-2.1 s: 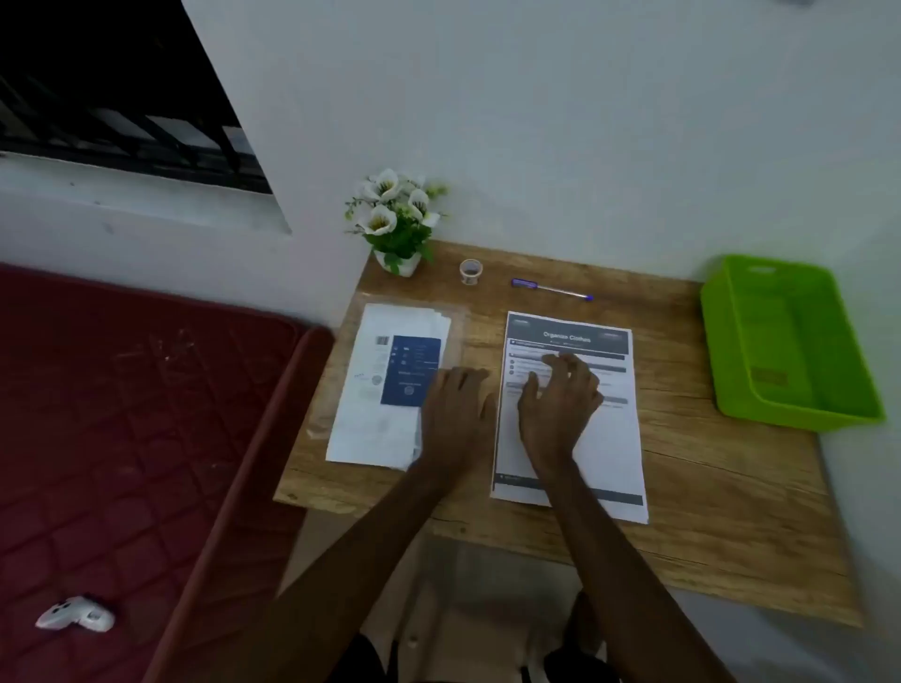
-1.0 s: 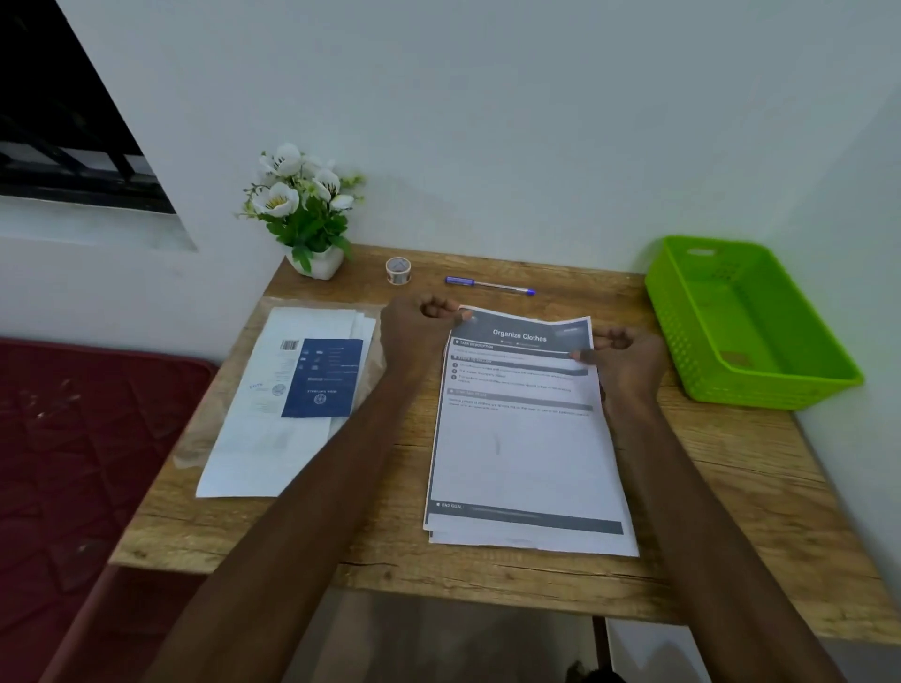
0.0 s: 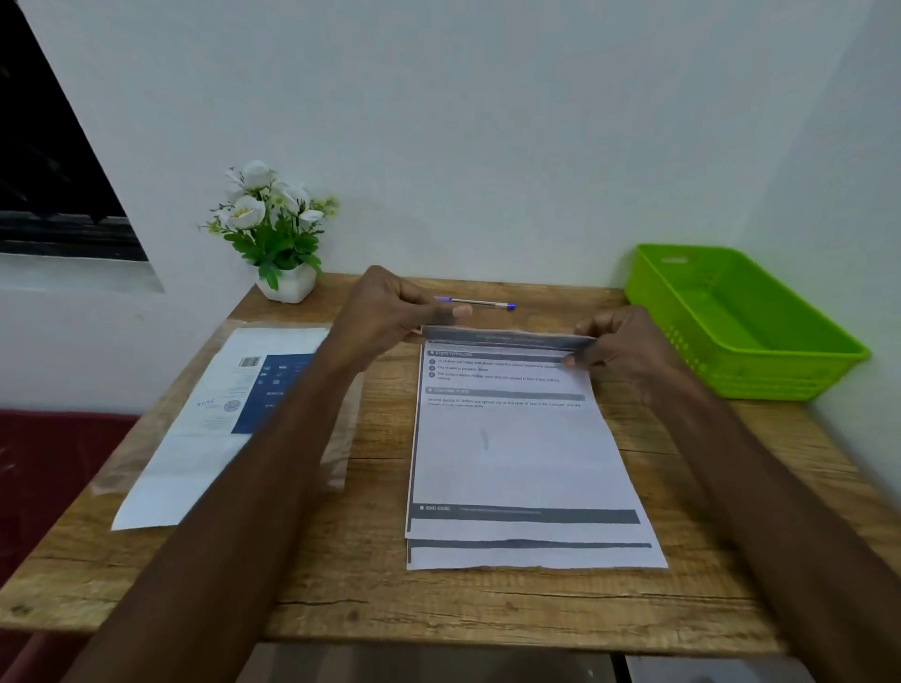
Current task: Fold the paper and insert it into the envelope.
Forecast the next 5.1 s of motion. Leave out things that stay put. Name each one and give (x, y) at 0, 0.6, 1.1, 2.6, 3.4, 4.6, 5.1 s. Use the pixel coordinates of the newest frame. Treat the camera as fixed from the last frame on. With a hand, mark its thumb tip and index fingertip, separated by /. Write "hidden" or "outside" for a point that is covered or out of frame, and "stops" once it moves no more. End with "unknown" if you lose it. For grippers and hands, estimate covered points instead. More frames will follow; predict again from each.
printed white paper sheet: (514, 417) (520, 423) (522, 428) (522, 444) (528, 451) (493, 465) (524, 487)
left hand: (463, 305)/(451, 313) (460, 387)/(448, 352) (463, 390)/(450, 356) (452, 419)/(455, 385) (428, 398)/(450, 390) (442, 423)/(436, 413) (333, 460)/(328, 442)
right hand: (563, 371)/(567, 347) (556, 389)/(566, 373) (566, 409)/(571, 378) (580, 445)/(579, 404) (582, 451)/(584, 427) (529, 477)/(524, 435) (401, 503)/(397, 461)

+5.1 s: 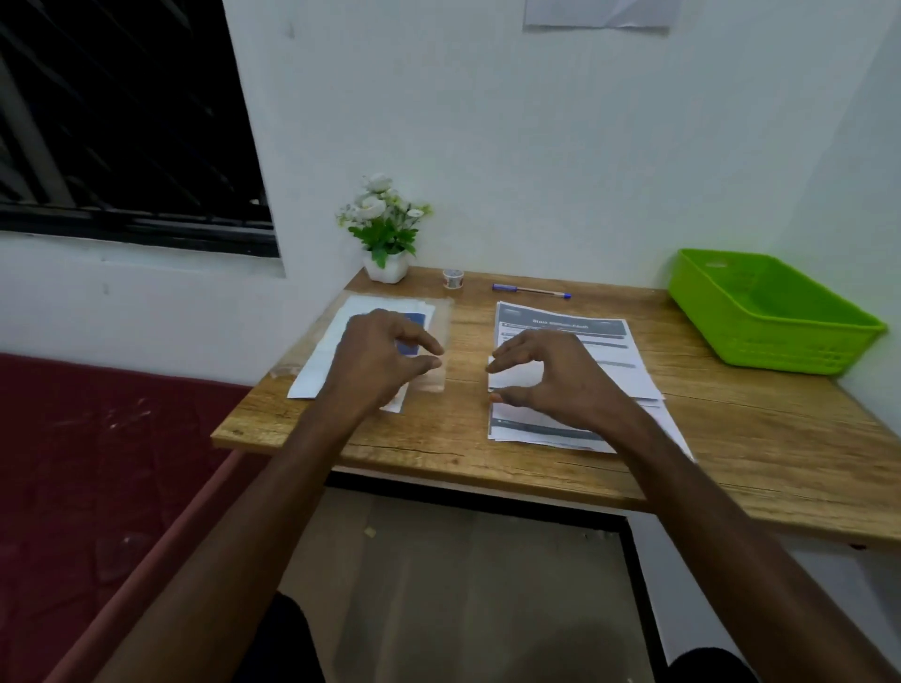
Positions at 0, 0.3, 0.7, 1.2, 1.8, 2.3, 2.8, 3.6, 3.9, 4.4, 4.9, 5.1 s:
long white envelope: (324, 368) (324, 368) (361, 370) (362, 369) (361, 376) (413, 308) (483, 313) (564, 319) (577, 324) (567, 325) (554, 330) (561, 332)
left hand: (442, 361)/(440, 347) (363, 405)/(356, 377) (351, 398)/(356, 385) (336, 396)/(343, 380) (340, 379)/(335, 358) (386, 331)/(375, 315) (464, 280)/(452, 271) (522, 313)/(513, 304) (491, 357)/(505, 328) (498, 361)/(517, 285) (524, 347)/(533, 315) (531, 370)/(540, 327)
right hand: (490, 394)/(487, 368) (403, 404)/(397, 382) (371, 400)/(374, 374) (380, 385)/(375, 378) (393, 384)/(389, 370) (453, 313)/(453, 293) (553, 263)/(559, 243) (636, 288)/(649, 288) (657, 291)/(668, 290) (603, 318)/(623, 288) (579, 309)/(578, 293) (581, 316)/(581, 296)

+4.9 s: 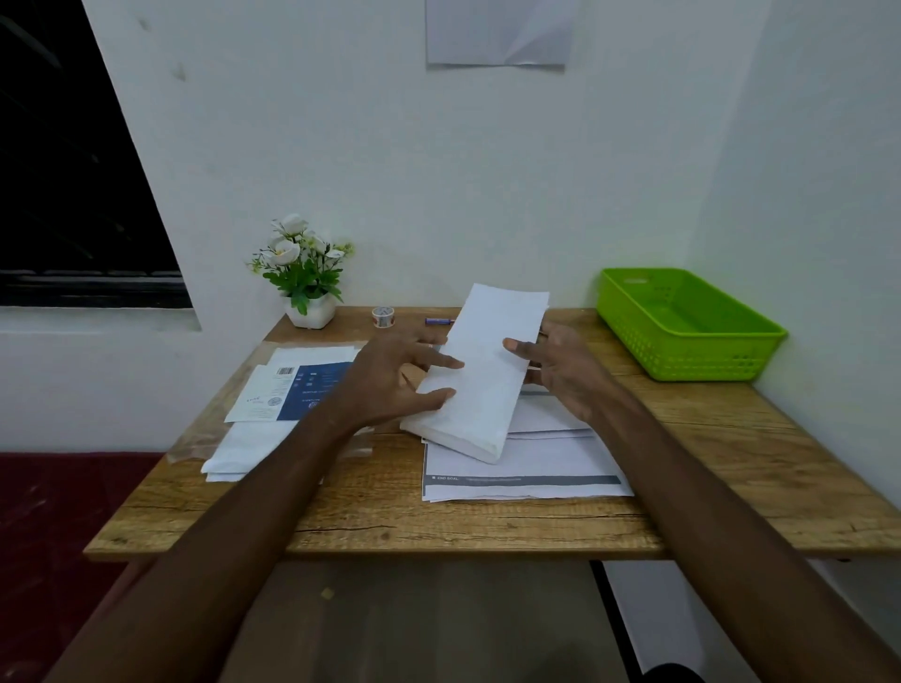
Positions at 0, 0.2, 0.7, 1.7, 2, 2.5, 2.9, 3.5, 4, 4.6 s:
printed white paper sheet: (538, 414) (538, 414) (538, 414) (538, 414) (538, 414) (535, 410) (557, 409) (636, 401) (607, 462) (593, 468)
left hand: (453, 391)/(460, 356) (462, 416)/(467, 369) (463, 437)/(480, 368) (454, 430)/(470, 387) (460, 409)/(463, 388) (461, 400)/(481, 367) (456, 409)/(477, 395) (483, 415)/(506, 395) (493, 431)/(506, 398) (501, 432)/(509, 404)
right hand: (506, 344)/(504, 326) (509, 350)/(508, 328) (507, 358)/(509, 336) (518, 367)/(528, 374) (529, 419)/(533, 390) (545, 433)/(549, 397) (585, 412)/(593, 394) (687, 411)/(693, 391) (675, 470)/(668, 448) (673, 472)/(657, 471)

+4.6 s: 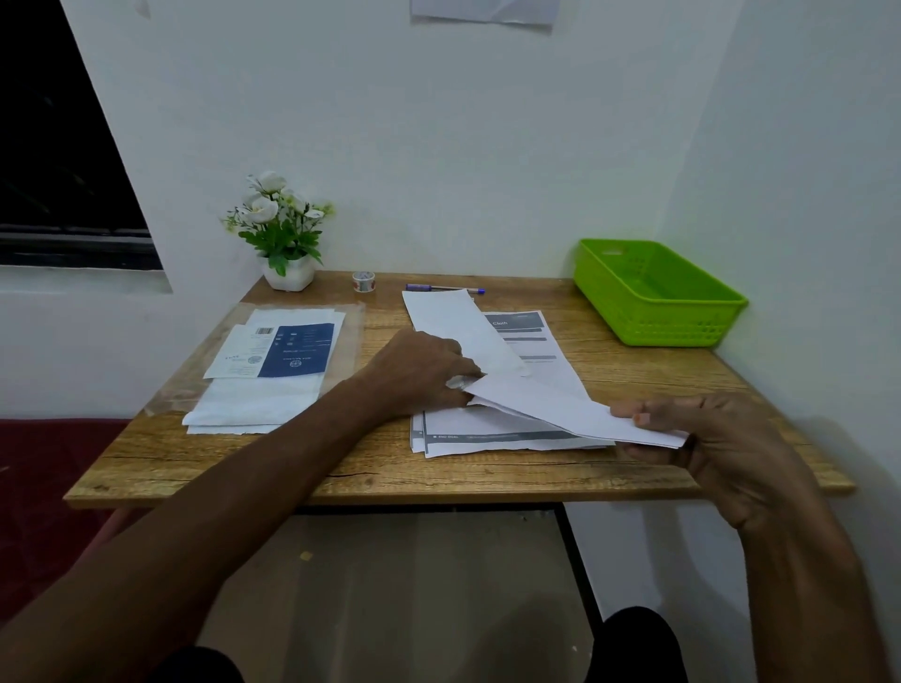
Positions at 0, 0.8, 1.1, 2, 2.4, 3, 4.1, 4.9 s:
printed white paper sheet: (567, 411) (538, 399) (525, 399) (490, 379) (471, 373) (461, 370) hidden hidden
left hand: (480, 389)/(488, 364) (470, 389)/(483, 363) (466, 385)/(482, 359) (449, 368)/(458, 358) (450, 369)/(457, 358) (447, 367)/(453, 360) (448, 369)/(455, 360) (431, 331)/(434, 324)
right hand: (638, 422)/(625, 420) (591, 421)/(595, 413) (556, 468)/(570, 409) (531, 407)/(532, 378) (507, 378)/(505, 368) (484, 380)/(501, 371) (466, 357)/(503, 354) (500, 378)/(494, 350)

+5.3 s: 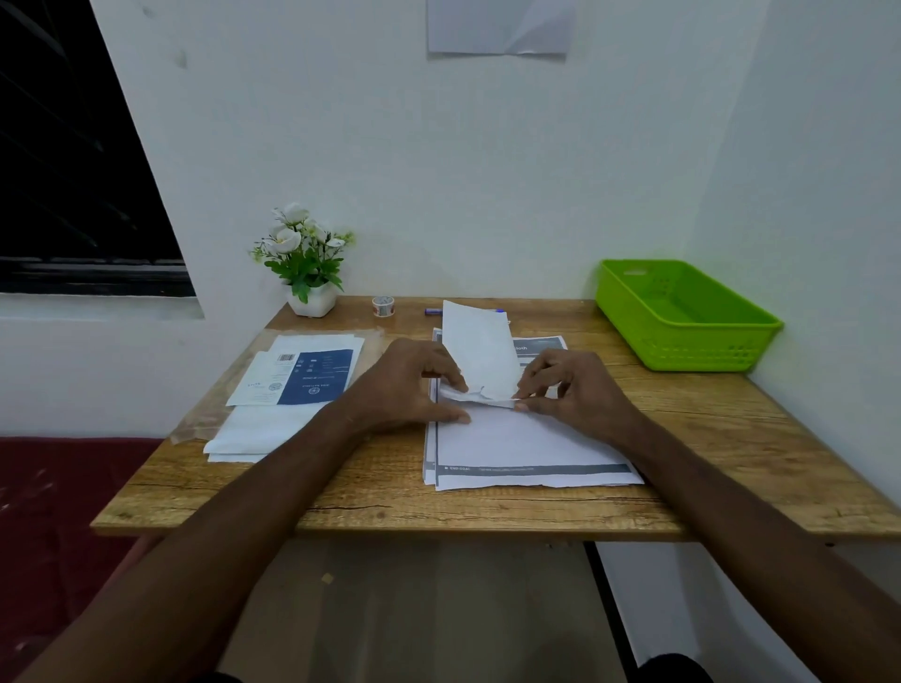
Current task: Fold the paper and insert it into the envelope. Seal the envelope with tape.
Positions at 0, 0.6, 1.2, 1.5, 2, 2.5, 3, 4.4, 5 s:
long white envelope: (480, 353) (477, 357) (475, 346) (472, 341) (476, 347) (441, 330) (442, 331) (495, 427) (495, 427)
small roll of clear tape: (383, 306) (383, 306) (383, 306) (383, 306) (383, 306) (383, 306) (380, 304) (444, 366) (452, 355)
left hand: (468, 413)/(464, 384) (451, 396)/(464, 375) (446, 366)/(455, 352) (455, 361)/(455, 345) (460, 366)/(455, 345) (428, 349)/(427, 338) (439, 361)/(446, 345) (433, 374)/(425, 355) (447, 351)/(445, 345)
right hand: (519, 410)/(518, 395) (523, 404)/(511, 392) (513, 401)/(508, 394) (539, 363)/(523, 349) (507, 333)/(500, 330) (422, 274)/(430, 287) (379, 299)/(392, 295) (450, 381)/(445, 352) (448, 369)/(446, 344)

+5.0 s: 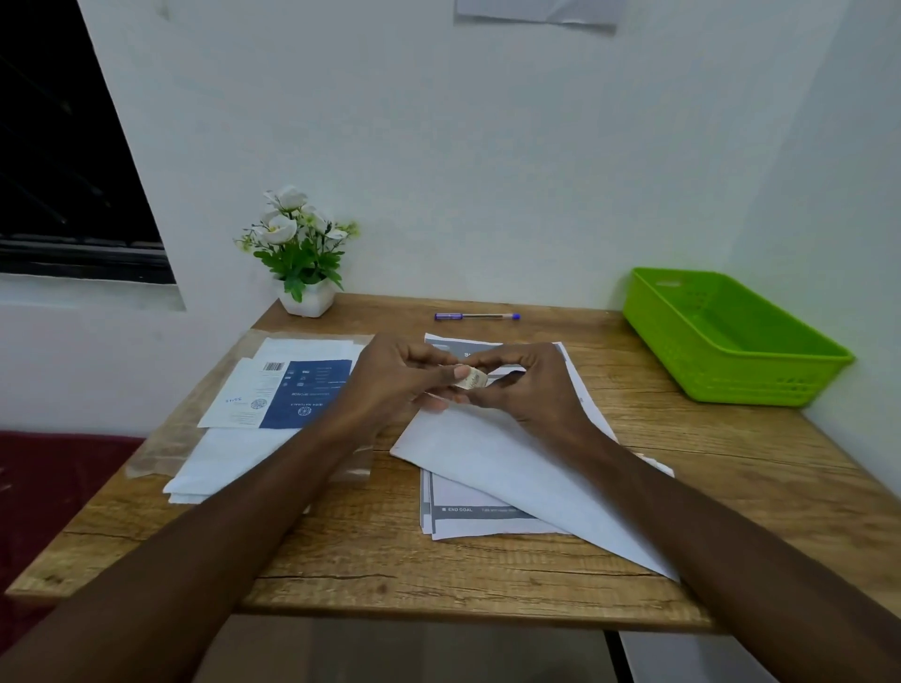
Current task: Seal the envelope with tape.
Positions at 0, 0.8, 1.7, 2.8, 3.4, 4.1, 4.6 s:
small roll of clear tape: (472, 379) (466, 367) (473, 362) (469, 370) (467, 366) (472, 363) (474, 360)
left hand: (465, 373)/(462, 364) (455, 360)/(461, 359) (453, 355)/(457, 346) (450, 361)/(445, 361) (442, 356)/(445, 367) (457, 356)/(453, 353) (457, 354)/(452, 361)
right hand: (465, 394)/(464, 364) (469, 384)/(467, 351) (471, 381)/(473, 345) (468, 393)/(468, 354) (464, 383)/(473, 369) (464, 389)/(482, 369) (468, 383)/(487, 377)

